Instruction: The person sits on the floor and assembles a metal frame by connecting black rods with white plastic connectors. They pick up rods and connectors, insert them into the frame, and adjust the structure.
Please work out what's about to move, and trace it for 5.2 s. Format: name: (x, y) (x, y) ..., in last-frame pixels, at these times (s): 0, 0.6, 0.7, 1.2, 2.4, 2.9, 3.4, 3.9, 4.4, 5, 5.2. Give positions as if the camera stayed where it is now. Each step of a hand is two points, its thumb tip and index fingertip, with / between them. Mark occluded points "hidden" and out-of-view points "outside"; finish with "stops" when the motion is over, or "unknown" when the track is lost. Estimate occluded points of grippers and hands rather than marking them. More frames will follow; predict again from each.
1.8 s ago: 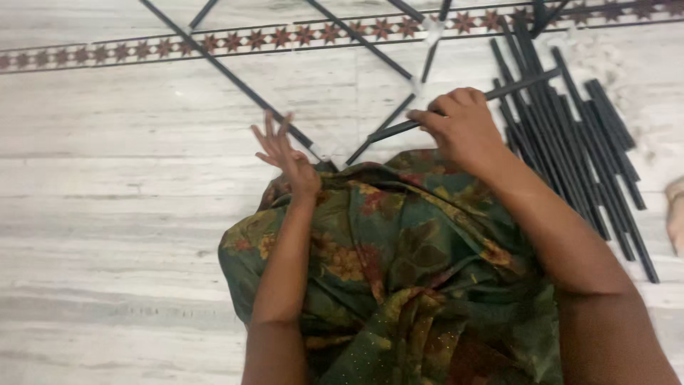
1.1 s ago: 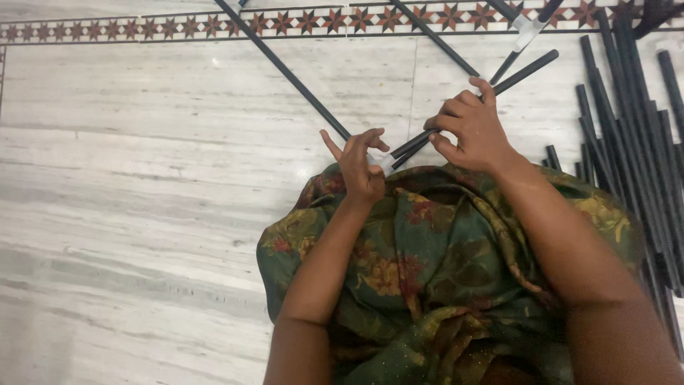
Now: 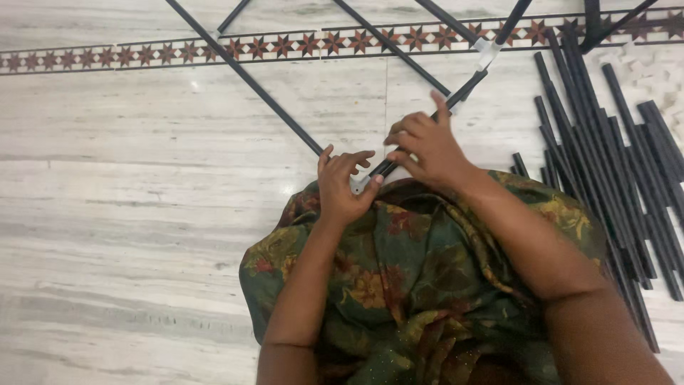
short black rod: (430, 123) (418, 133) (420, 134) (416, 132) stops
left hand: (377, 173)/(368, 152) (414, 151)/(404, 124) (408, 151)/(403, 132) (408, 148)/(403, 131) (409, 148)/(404, 131) (410, 148)/(405, 131) (416, 148)/(409, 130) (416, 145)/(410, 127) (320, 186)/(291, 147) (300, 181)/(292, 139) (300, 181)/(293, 139)
right hand: (398, 149)/(399, 139) (480, 58)/(478, 45) (486, 57)/(482, 47) (482, 61)/(478, 54) (479, 62)/(476, 53) (482, 60)/(480, 55) (484, 63)/(481, 58) (483, 75)/(478, 61) (487, 69)/(478, 60) (517, 66)/(482, 66) (504, 75)/(482, 69)

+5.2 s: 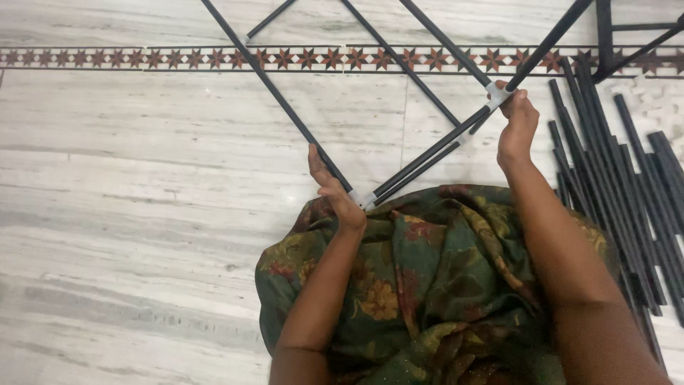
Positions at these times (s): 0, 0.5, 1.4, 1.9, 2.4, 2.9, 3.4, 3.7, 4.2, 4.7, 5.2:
black rod frame with white connectors: (363, 75) (363, 77) (359, 76) (379, 72) (394, 62) (381, 67) (373, 64) (377, 61) (381, 66) (403, 69) (408, 89)
short black rod: (432, 150) (447, 137) (495, 64) (533, 20) (554, 17) (572, 17) hidden hidden hidden hidden hidden
short black rod: hidden hidden hidden hidden hidden hidden hidden hidden (652, 163) (653, 101) (372, 130)
left hand: (318, 189)/(312, 148) (360, 171)/(373, 162) (300, 154)/(289, 147) (251, 152)/(222, 160) (282, 148)/(235, 151) (263, 141)/(243, 139) (299, 158)/(273, 148) (292, 157)/(274, 145) (296, 159)/(279, 149) (366, 173)/(349, 164) (355, 174)/(347, 167)
right hand: (522, 93)/(499, 86) (496, 87)/(520, 79) (465, 144)/(463, 134) (517, 107)/(511, 100) (553, 102)/(548, 83) (629, 189)/(648, 183) (592, 201)/(609, 198) (606, 199)/(617, 201) (671, 199)/(678, 196) (643, 135)/(627, 132) (418, 158)/(412, 137)

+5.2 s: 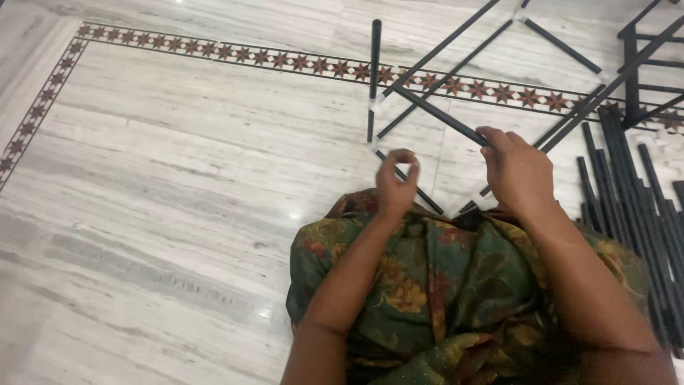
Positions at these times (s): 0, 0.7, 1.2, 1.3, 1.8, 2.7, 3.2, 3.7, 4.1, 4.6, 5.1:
black rod frame with white connectors: (492, 91) (473, 95) (470, 97) (475, 99) (478, 99) (491, 97) (485, 100) (484, 101) (484, 101) (484, 103) (492, 104)
short black rod: (449, 121) (425, 140) (422, 135) (423, 135) (419, 145) (433, 141) (429, 137) (425, 135) (424, 134) (423, 135) (427, 139)
left hand: (415, 163)/(409, 155) (370, 108)/(367, 100) (369, 108)/(366, 96) (370, 110)/(367, 97) (373, 109)/(367, 95) (452, 152)/(452, 149) (447, 148)/(451, 148) (444, 149)/(449, 148) (447, 150)/(449, 148) (449, 153)/(449, 154) (443, 149)/(445, 146)
right hand: (485, 153)/(483, 134) (452, 159)/(451, 147) (450, 157)/(449, 142) (448, 157)/(448, 144) (439, 169)/(440, 155) (469, 196)/(482, 182) (480, 191)/(490, 184) (480, 190)/(491, 186) (477, 192)/(487, 184) (472, 193)/(480, 180) (468, 191)/(483, 168)

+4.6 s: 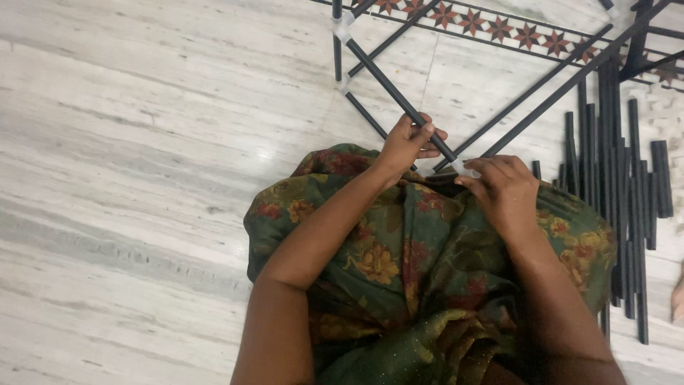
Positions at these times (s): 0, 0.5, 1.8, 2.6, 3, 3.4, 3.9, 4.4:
black rod frame with white connectors: (479, 64) (489, 66) (493, 35) (464, 22) (444, 28) (427, 30) (438, 33) (424, 41)
short black rod: hidden hidden hidden outside outside (633, 7) (644, 36) (617, 41)
short black rod: (402, 101) (406, 105) (396, 102) (296, 28) (274, 26) (238, 11) (253, 13) (260, 12)
left hand: (432, 124)/(432, 124) (425, 120)/(427, 114) (327, 48)/(320, 30) (321, 82)/(282, 72) (294, 82)/(278, 68) (253, 84)/(225, 83) (263, 89)/(236, 83) (272, 88)/(236, 86)
right hand: (459, 178)/(470, 164) (456, 181)/(474, 151) (447, 181)/(446, 146) (386, 131)/(394, 96) (522, 85)/(534, 47) (498, 117)/(491, 83) (491, 140)/(493, 107) (638, 160)/(653, 147)

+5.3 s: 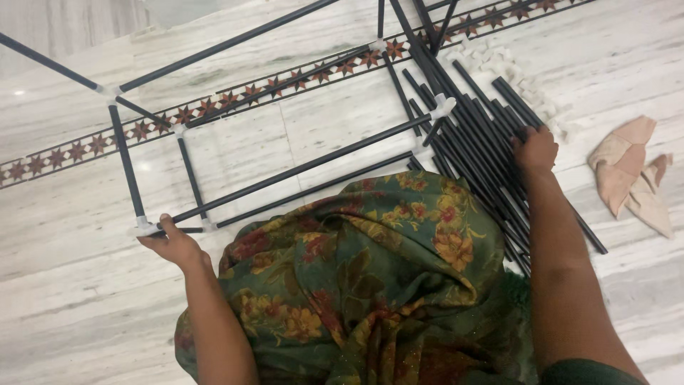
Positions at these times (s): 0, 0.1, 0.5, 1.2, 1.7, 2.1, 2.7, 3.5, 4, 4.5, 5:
black rod frame with white connectors: (278, 118) (277, 118) (277, 117) (277, 120) (281, 116) (286, 115) (287, 104) (242, 124) (240, 125) (263, 124) (289, 121)
short black rod: (413, 45) (415, 46) (414, 46) (421, 52) (425, 54) (427, 52) (413, 52) hidden hidden hidden (414, 62)
short black rod: (126, 160) (125, 159) (125, 160) (127, 156) (129, 154) (134, 152) (146, 150) (129, 149) (123, 142) (138, 146) (143, 162)
short black rod: (515, 107) (515, 107) (515, 107) (515, 107) (515, 107) (521, 110) (308, 132) (100, 209) (90, 217) (110, 202) (121, 206)
left hand: (164, 217)/(136, 232) (164, 217)/(138, 231) (165, 218)/(140, 227) (165, 215)/(140, 226) (166, 213)/(142, 230) (170, 209)/(145, 220) (144, 222)/(145, 206) (118, 239)/(140, 203) (116, 240)/(140, 202) (128, 234)/(147, 203) (177, 222)/(133, 227)
right hand: (511, 137)/(521, 130) (510, 139)/(518, 129) (527, 142)/(525, 142) (541, 156)/(541, 151) (543, 146)/(546, 141) (542, 141)/(552, 134) (332, 125)/(333, 120) (67, 213)/(78, 196) (59, 229)/(63, 207) (80, 214)/(88, 185) (507, 116)/(511, 117)

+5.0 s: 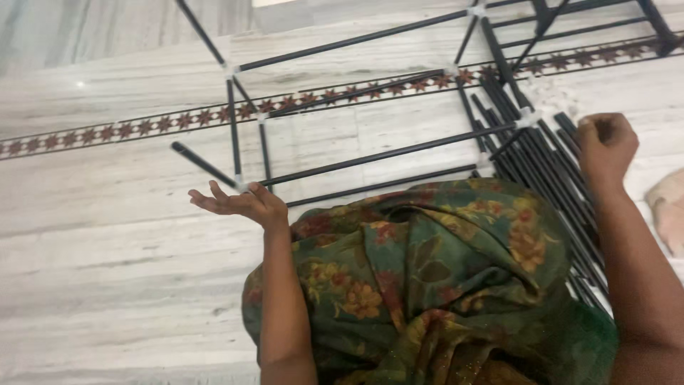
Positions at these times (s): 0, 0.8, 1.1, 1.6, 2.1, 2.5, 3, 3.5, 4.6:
black rod frame with white connectors: (369, 107) (346, 101) (347, 95) (344, 102) (340, 101) (340, 100) (342, 98) (346, 101) (324, 97)
short black rod: (502, 62) (482, 45) (479, 46) (476, 49) (477, 50) (476, 49) (478, 50) (473, 53) (454, 40)
short black rod: (234, 126) (217, 114) (215, 112) (209, 118) (206, 118) (205, 116) (207, 114) (210, 123) (197, 117)
short black rod: (204, 165) (178, 174) (164, 164) (158, 162) (158, 158) (156, 158) (158, 156) (171, 159) (161, 177)
short black rod: (595, 113) (595, 113) (599, 107) (624, 66) (573, 65) (556, 61) (555, 64) (537, 64) (503, 42)
left hand: (253, 186)/(213, 185) (307, 163)/(309, 151) (303, 163)/(305, 151) (303, 161)/(305, 153) (305, 162)/(306, 152) (304, 162)/(306, 153) (306, 161)/(307, 151) (308, 161)/(307, 151) (308, 154)/(293, 145)
right hand: (574, 128)/(578, 130) (573, 154)/(581, 151) (593, 140)/(597, 141) (634, 61)/(637, 60) (578, 41)/(582, 42) (549, 39)/(561, 36) (545, 45)/(557, 46) (493, 116)/(500, 102) (600, 154)/(602, 145)

